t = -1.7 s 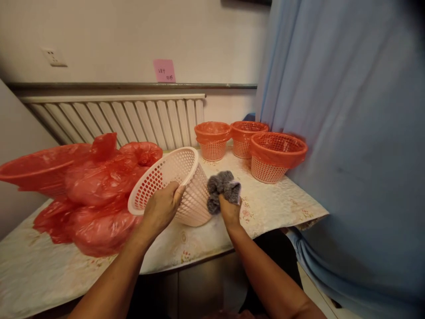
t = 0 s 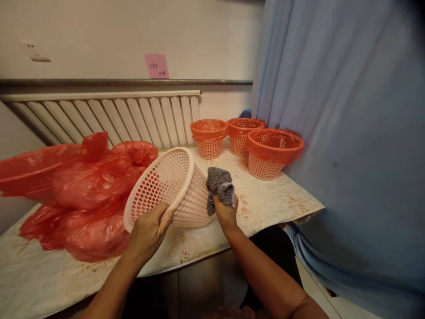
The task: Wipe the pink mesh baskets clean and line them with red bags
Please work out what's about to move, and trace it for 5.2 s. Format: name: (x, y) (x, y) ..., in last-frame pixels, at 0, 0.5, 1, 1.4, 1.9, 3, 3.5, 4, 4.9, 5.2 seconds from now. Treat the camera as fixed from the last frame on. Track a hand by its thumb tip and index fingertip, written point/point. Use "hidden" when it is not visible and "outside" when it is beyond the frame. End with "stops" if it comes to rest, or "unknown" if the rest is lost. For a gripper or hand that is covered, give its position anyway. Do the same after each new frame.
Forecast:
pink mesh basket: (171, 191) (168, 193) (159, 205) (159, 205) (169, 200) (167, 202) (169, 201) (166, 205) (169, 195) (164, 195)
gray cleaning cloth: (220, 187) (220, 198) (208, 204) (198, 202) (223, 203) (221, 205) (215, 185) (219, 209) (219, 197) (214, 208)
left hand: (171, 212)/(170, 220) (162, 225)/(156, 233) (176, 214)/(174, 200) (186, 206)/(190, 192) (180, 221)/(186, 203) (180, 236)/(194, 206) (169, 244)/(188, 216) (188, 221)/(190, 190) (175, 228)/(179, 202) (190, 216)/(189, 191)
right hand: (217, 193)/(216, 187) (217, 200)/(215, 196) (206, 209)/(204, 205) (194, 213)/(193, 206) (221, 203)/(217, 200) (218, 209)/(216, 204) (214, 191)/(209, 188) (218, 208)/(214, 203) (218, 197)/(215, 196) (212, 209)/(210, 206)

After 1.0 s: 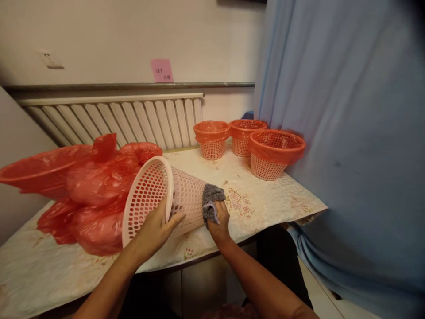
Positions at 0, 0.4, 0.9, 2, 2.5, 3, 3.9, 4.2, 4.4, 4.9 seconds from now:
pink mesh basket: (166, 200) (167, 200) (175, 195) (174, 198) (175, 197) (173, 200) (174, 192) (170, 191) (167, 194) (168, 197)
gray cleaning cloth: (212, 201) (202, 198) (226, 201) (224, 203) (218, 183) (222, 206) (222, 195) (217, 206) (204, 199) (219, 202)
left hand: (182, 209)/(180, 196) (191, 201)/(194, 189) (185, 216)/(191, 199) (186, 230)/(198, 202) (175, 237)/(193, 211) (193, 215)/(195, 187) (181, 223)/(184, 198) (195, 211)/(194, 188) (198, 211)/(200, 189) (184, 232)/(188, 205)
right hand: (210, 206)/(208, 202) (198, 208)/(197, 201) (224, 200)/(220, 198) (221, 206)/(219, 201) (217, 189)/(212, 185) (221, 206)/(217, 201) (221, 195)/(218, 194) (215, 206)/(213, 204) (201, 208)/(201, 205) (220, 201)/(216, 198)

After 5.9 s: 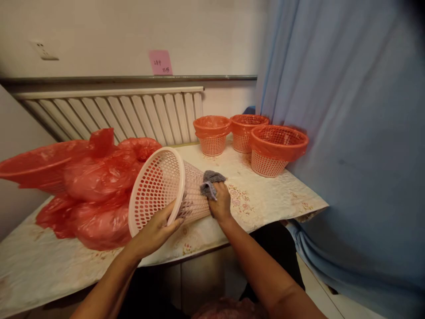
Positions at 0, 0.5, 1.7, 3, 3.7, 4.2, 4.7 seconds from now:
pink mesh basket: (169, 191) (166, 190) (161, 198) (170, 193) (162, 194) (165, 191) (165, 197)
gray cleaning cloth: (211, 183) (201, 197) (214, 204) (202, 179) (215, 201) (199, 198) (215, 205)
left hand: (184, 217)/(187, 194) (186, 221)/(189, 198) (183, 217)/(186, 197) (181, 227)/(187, 204) (184, 216)/(185, 195) (191, 221)/(195, 198) (191, 238)/(193, 202)
right hand: (212, 192)/(208, 191) (198, 206)/(195, 199) (211, 208)/(208, 203) (201, 187)/(198, 184) (216, 204)/(211, 202) (193, 209)/(192, 204) (213, 207)/(210, 205)

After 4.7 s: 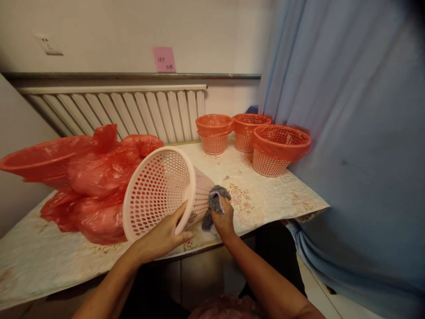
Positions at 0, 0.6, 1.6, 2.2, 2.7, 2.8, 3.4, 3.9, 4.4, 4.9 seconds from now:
gray cleaning cloth: (216, 203) (212, 196) (220, 201) (211, 184) (213, 200) (215, 201) (209, 189) (207, 201) (216, 199) (211, 207)
left hand: (193, 234)/(196, 199) (187, 227)/(191, 199) (189, 233)/(196, 204) (186, 238)/(197, 214) (188, 206)/(187, 185) (191, 207)/(191, 184) (187, 219)/(190, 194) (194, 220)/(197, 192) (180, 239)/(185, 207) (193, 218)/(193, 189)
right hand: (214, 204)/(212, 203) (211, 195)/(207, 193) (218, 202)/(215, 199) (208, 187)/(204, 183) (211, 201)/(208, 196) (212, 203)/(208, 198) (210, 189)/(205, 189) (200, 212)/(199, 207) (216, 190)/(211, 189) (209, 206)/(207, 206)

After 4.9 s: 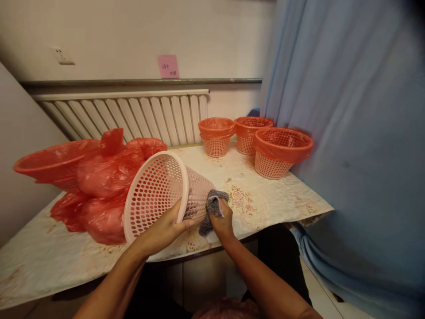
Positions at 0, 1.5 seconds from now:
pink mesh basket: (167, 197) (214, 190)
gray cleaning cloth: (214, 207) (258, 174)
left hand: (196, 218)/(196, 189) (181, 191)/(181, 177)
right hand: (212, 207)/(210, 206) (251, 177)/(254, 173)

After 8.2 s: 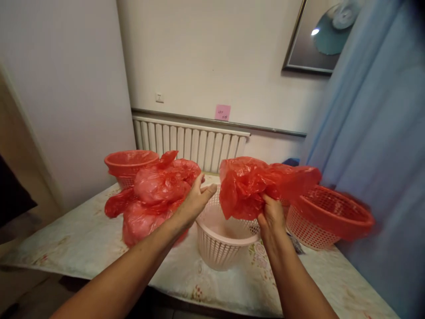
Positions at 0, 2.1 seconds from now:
left hand: (214, 181)/(205, 171) (222, 195)/(222, 193)
right hand: (258, 188)/(261, 183) (295, 152)/(291, 150)

